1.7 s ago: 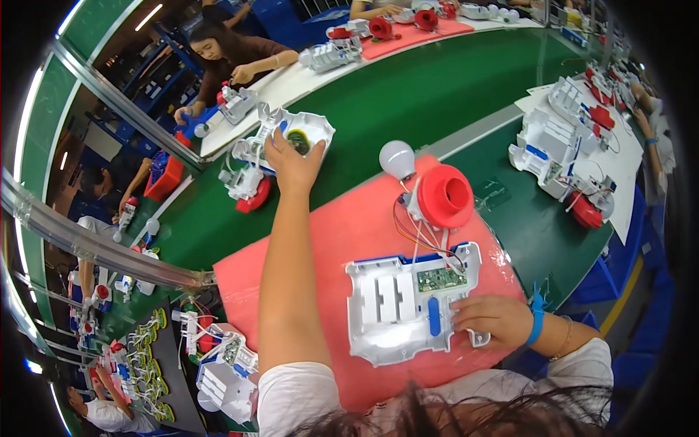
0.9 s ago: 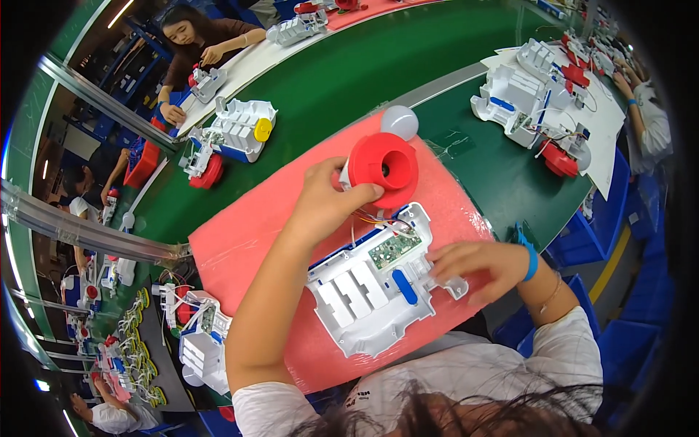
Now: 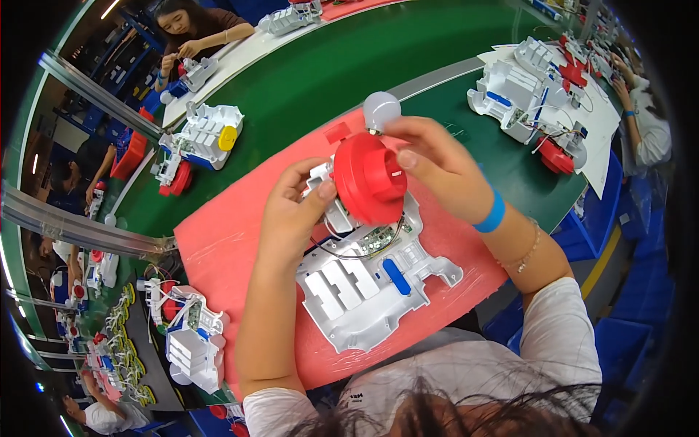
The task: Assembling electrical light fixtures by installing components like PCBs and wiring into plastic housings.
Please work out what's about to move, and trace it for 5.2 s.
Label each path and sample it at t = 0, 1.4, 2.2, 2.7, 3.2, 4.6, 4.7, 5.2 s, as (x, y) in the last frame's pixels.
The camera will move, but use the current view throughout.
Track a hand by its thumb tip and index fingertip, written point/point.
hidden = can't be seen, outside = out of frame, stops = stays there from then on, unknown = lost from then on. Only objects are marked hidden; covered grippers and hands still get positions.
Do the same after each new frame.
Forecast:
red round head with white motor mount: (360, 181) (409, 199) (387, 195) (388, 198) (409, 212) (383, 157) stops
left hand: (332, 181)/(326, 163) (386, 199)/(369, 155) (340, 186)/(343, 163) (352, 193)/(348, 166) (385, 209)/(370, 173) (337, 153)/(350, 157) (338, 155)/(350, 158) (341, 153)/(352, 164)
right hand: (409, 162)/(387, 128) (424, 228)/(415, 218) (413, 231)/(402, 219) (415, 233)/(403, 220) (427, 242)/(415, 231) (404, 248)/(399, 242) (402, 241)/(397, 235) (409, 239)/(406, 233)

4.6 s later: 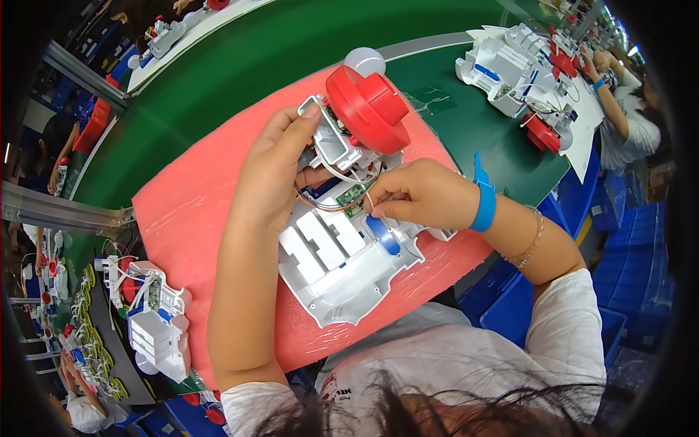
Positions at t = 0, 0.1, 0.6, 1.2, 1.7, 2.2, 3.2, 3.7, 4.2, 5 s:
red round head with white motor mount: (358, 115) (359, 115) (358, 116) (366, 126) (377, 130) (383, 130) (392, 141) (395, 146) (352, 119) (322, 126)
left hand: (308, 104)/(322, 111) (308, 106)/(322, 113) (312, 103)/(324, 118) (320, 113)/(329, 120) (337, 117)/(340, 114) (339, 121)/(341, 119) (354, 145)/(346, 129) (355, 146)/(344, 129) (275, 110)/(285, 106) (113, 334)/(105, 330)
right hand: (379, 215)/(374, 208) (376, 207)/(371, 200) (384, 205)/(381, 199) (394, 229)/(389, 231) (388, 208)/(385, 203) (389, 200)/(384, 187) (392, 208)/(379, 183) (405, 221)/(396, 207) (406, 206)/(381, 188) (474, 170)/(465, 162)

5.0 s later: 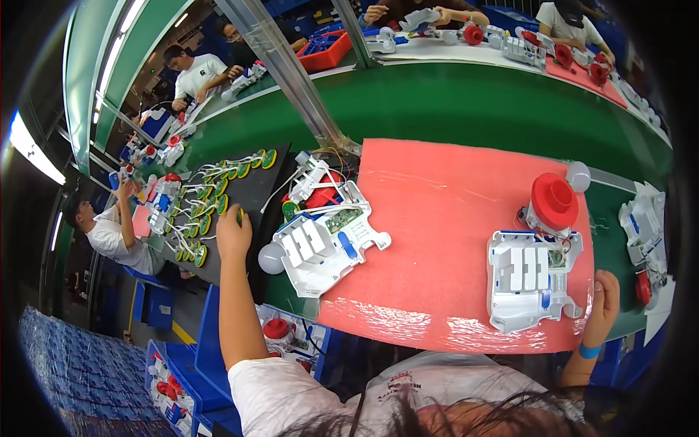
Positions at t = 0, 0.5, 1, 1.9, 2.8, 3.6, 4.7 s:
white plastic housing with circuit board: (530, 279) (530, 279) (530, 279) (530, 279) (535, 288) (532, 286) (532, 224)
red round head with white motor mount: (552, 204) (552, 204) (552, 204) (552, 204) (552, 204) (552, 204) (539, 161)
yellow speaker with white wire: (239, 216) (519, 168) (630, 221) (547, 225) (531, 245) (531, 239) (506, 181)
left hand: (242, 214)/(235, 205) (489, 120)/(503, 126) (606, 181)/(605, 188) (529, 221)/(531, 203) (506, 297)/(524, 246) (506, 283)/(520, 236) (499, 235)/(495, 190)
right hand: (599, 285)/(597, 277) (529, 269)/(520, 240) (552, 264)/(548, 256) (541, 272)/(540, 265) (533, 272)/(529, 264) (544, 265)/(544, 255) (591, 255)/(587, 254)

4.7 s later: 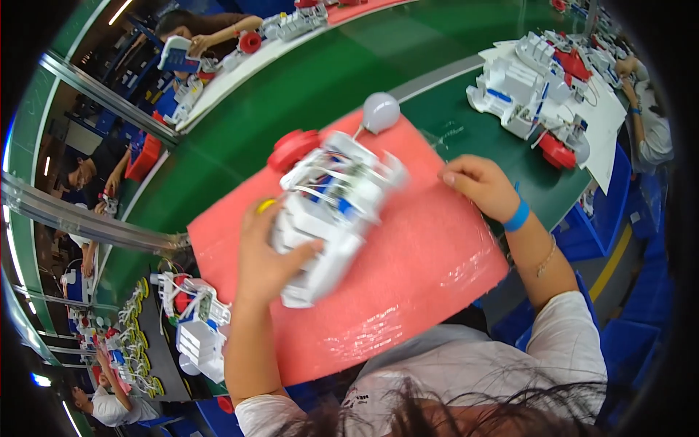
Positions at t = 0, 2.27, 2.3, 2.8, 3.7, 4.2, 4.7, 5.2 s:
white plastic housing with circuit board: (330, 216) (287, 92) (287, 92) (287, 92) hidden hidden hidden hidden
red round head with white motor mount: (295, 150) (234, 98) (234, 98) (234, 98) hidden hidden hidden hidden
yellow speaker with white wire: (265, 205) (262, 115) (262, 115) (262, 115) hidden hidden hidden hidden
white plastic housing with circuit board: (507, 93) (375, 294) (378, 294) (442, 296) stops
red round head with white motor mount: (560, 147) (560, 147) (435, 198) (416, 190) (401, 181) (407, 173) (424, 182) (437, 170)
left hand: (314, 245)/(284, 206) (339, 235)/(341, 224) (341, 242)/(343, 234) (383, 222)/(364, 182) (434, 213)/(365, 149) (434, 210)/(356, 140) (440, 233)/(384, 149) (467, 197)/(402, 129)
right hand: (448, 177)/(444, 178) (451, 265)/(463, 229) (453, 247)/(470, 195) (430, 215)/(436, 154) (432, 233)/(426, 229) (444, 233)/(435, 228) (438, 254)/(435, 245) (454, 236)/(447, 233)

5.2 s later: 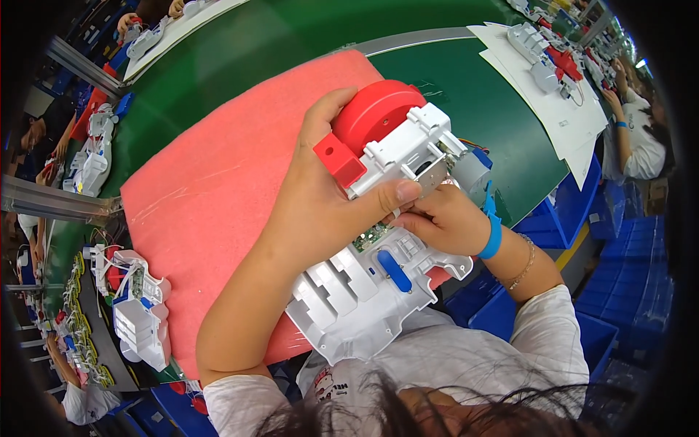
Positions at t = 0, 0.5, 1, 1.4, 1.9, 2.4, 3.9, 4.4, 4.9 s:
red round head with white motor mount: (391, 140) (410, 127) (413, 124) (416, 122) (429, 128) (446, 138) (408, 138) (338, 146) (338, 146)
left hand: (425, 192)/(351, 90) (444, 179)/(366, 82) unknown
right hand: (403, 222)/(394, 217) (414, 218)/(409, 212) (419, 217)/(415, 212) (422, 217)/(418, 208) (426, 220)/(423, 211) (451, 233)/(430, 220) (443, 238)/(417, 224) (469, 182)/(454, 167) (492, 163)/(483, 157)

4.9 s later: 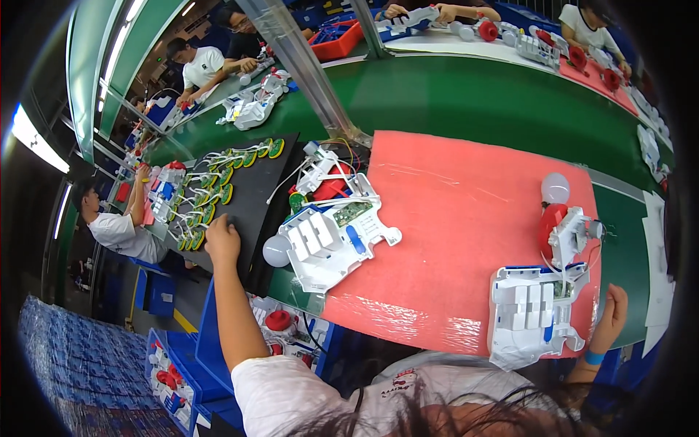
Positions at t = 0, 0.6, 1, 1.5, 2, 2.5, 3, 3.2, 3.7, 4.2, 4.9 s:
red round head with white motor mount: (566, 234) (566, 234) (566, 234) (566, 234) (566, 234) (566, 234) (566, 234) (569, 229) (589, 231) (582, 235) (573, 233)
yellow speaker with white wire: hidden (393, 219) (622, 255) (605, 259) (598, 251) (579, 255) (517, 246) (517, 246) hidden hidden hidden
left hand: (230, 226)/(225, 215) (377, 159)/(401, 152) (623, 195)/(627, 197) (606, 210)/(608, 211) (599, 199)/(599, 201) (582, 208)/(584, 206) (510, 203)/(507, 194) (563, 217)/(535, 185) (570, 230)/(558, 187) (561, 241)/(555, 196) (553, 245)/(547, 201)
right hand: (612, 297)/(610, 290) (593, 304)/(603, 263) (574, 297)/(573, 284) (550, 292)/(548, 284) (544, 293)/(547, 285) (531, 301)/(537, 291) (564, 298)/(567, 275) (596, 283)/(596, 272) (581, 260)/(573, 260) (553, 284)/(550, 276) (555, 290)/(556, 284)

